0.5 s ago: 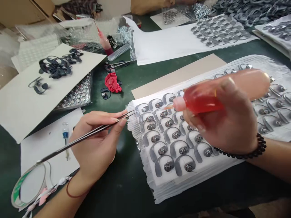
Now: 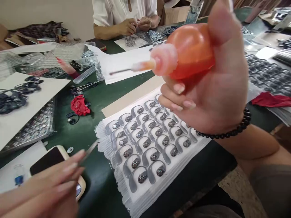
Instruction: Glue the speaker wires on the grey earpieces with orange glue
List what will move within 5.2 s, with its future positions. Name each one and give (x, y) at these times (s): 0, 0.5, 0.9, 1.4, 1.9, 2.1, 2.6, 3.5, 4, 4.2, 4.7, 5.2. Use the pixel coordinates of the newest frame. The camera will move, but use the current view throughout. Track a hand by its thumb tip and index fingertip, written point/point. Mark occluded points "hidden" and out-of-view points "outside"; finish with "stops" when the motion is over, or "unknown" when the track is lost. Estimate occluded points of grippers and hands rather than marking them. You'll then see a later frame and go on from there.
orange glue squeeze bottle: (186, 52) (131, 108) (132, 116) (130, 127) (128, 128) (128, 128) (128, 128) (131, 129) (132, 127) (132, 126) (131, 124) (132, 123)
long metal tweezers: (83, 162) (110, 152) (116, 139) (116, 149) (118, 148) (118, 147) (117, 152) (117, 153) (116, 152) (116, 153) (115, 153) (113, 153)

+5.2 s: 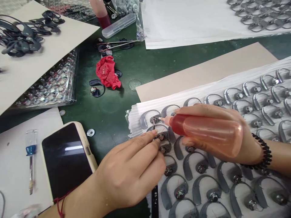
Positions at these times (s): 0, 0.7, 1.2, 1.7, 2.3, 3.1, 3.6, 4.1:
long metal tweezers: (155, 171) (127, 172) (124, 170) (123, 168) (123, 169) (122, 168) (122, 168) (106, 163)
left hand: (158, 161)/(159, 157) (168, 163)/(158, 148) (141, 141)/(150, 149) (139, 140)/(147, 148) (139, 140)/(146, 149) (139, 141)/(148, 150) (141, 140)/(148, 149) (141, 133)/(145, 146)
right hand: (179, 141)/(178, 114) (181, 142)/(180, 114) (180, 141)/(180, 116) (181, 140)/(181, 115) (184, 143)/(181, 115) (186, 142)/(181, 116) (184, 140)/(179, 116) (183, 145)/(177, 115)

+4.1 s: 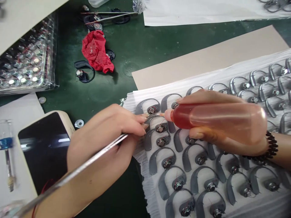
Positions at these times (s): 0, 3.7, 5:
long metal tweezers: (93, 159) outside outside
left hand: (138, 124)/(143, 138) outside outside
right hand: (186, 137)/(180, 104) outside outside

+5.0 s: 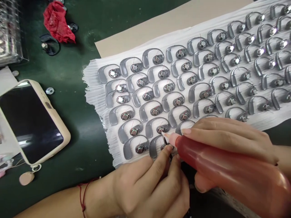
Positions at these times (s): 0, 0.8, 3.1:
orange glue squeeze bottle: (230, 170) (232, 167) (246, 172)
long metal tweezers: (174, 168) (173, 165) (98, 166)
left hand: (180, 183)/(180, 178) (179, 188)/(180, 178) (148, 138)/(152, 147)
right hand: (190, 165)/(187, 139) (193, 158)/(187, 136) (205, 177)/(198, 136)

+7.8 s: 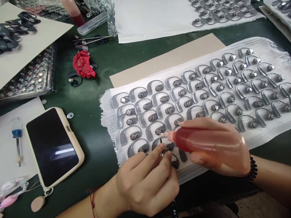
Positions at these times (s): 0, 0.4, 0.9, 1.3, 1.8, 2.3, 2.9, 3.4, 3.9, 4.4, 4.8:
orange glue squeeze bottle: (210, 147) (203, 149) (201, 152) (202, 151) (205, 150) (204, 152) (204, 154) (210, 152) (211, 153) (212, 156) (212, 158)
long metal tweezers: (169, 180) (169, 180) (169, 181) (169, 181) (170, 183) (170, 184) (170, 183) (141, 182) (120, 159) (119, 156) (119, 155)
left hand: (171, 169)/(171, 172) (172, 170)/(171, 171) (173, 171)/(171, 171) (173, 170)/(171, 172) (172, 169)/(170, 170) (174, 170)/(171, 170) (172, 170)/(170, 170) (156, 154)/(163, 161) (150, 141)/(153, 151) stops
right hand: (189, 160)/(184, 127) (181, 162)/(180, 131) (179, 161)/(180, 131) (178, 159)/(178, 130) (177, 155)/(179, 130) unknown

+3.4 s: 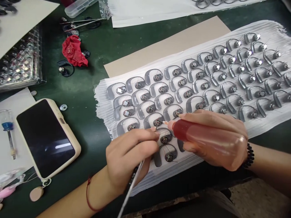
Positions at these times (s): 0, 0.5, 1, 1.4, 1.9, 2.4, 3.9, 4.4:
orange glue squeeze bottle: (209, 140) (211, 142) (211, 145) (211, 146) (211, 146) (209, 124) (207, 137) hidden
long metal tweezers: (137, 172) (115, 150) (115, 147) (114, 146) (113, 146) (114, 144) (110, 140) (102, 135)
left hand: (154, 144)/(160, 152) (147, 132)/(150, 141) (148, 131)/(150, 141) (149, 131)/(150, 141) (148, 133)/(149, 141) (147, 131)/(149, 140) (148, 129)/(149, 139) (142, 125)/(140, 134)
right hand: (179, 142)/(181, 121) (182, 146)/(186, 124) (180, 144)/(182, 126) (180, 144)/(182, 127) (180, 143)/(186, 128) (187, 127)/(181, 127) (185, 142)/(183, 122) unknown

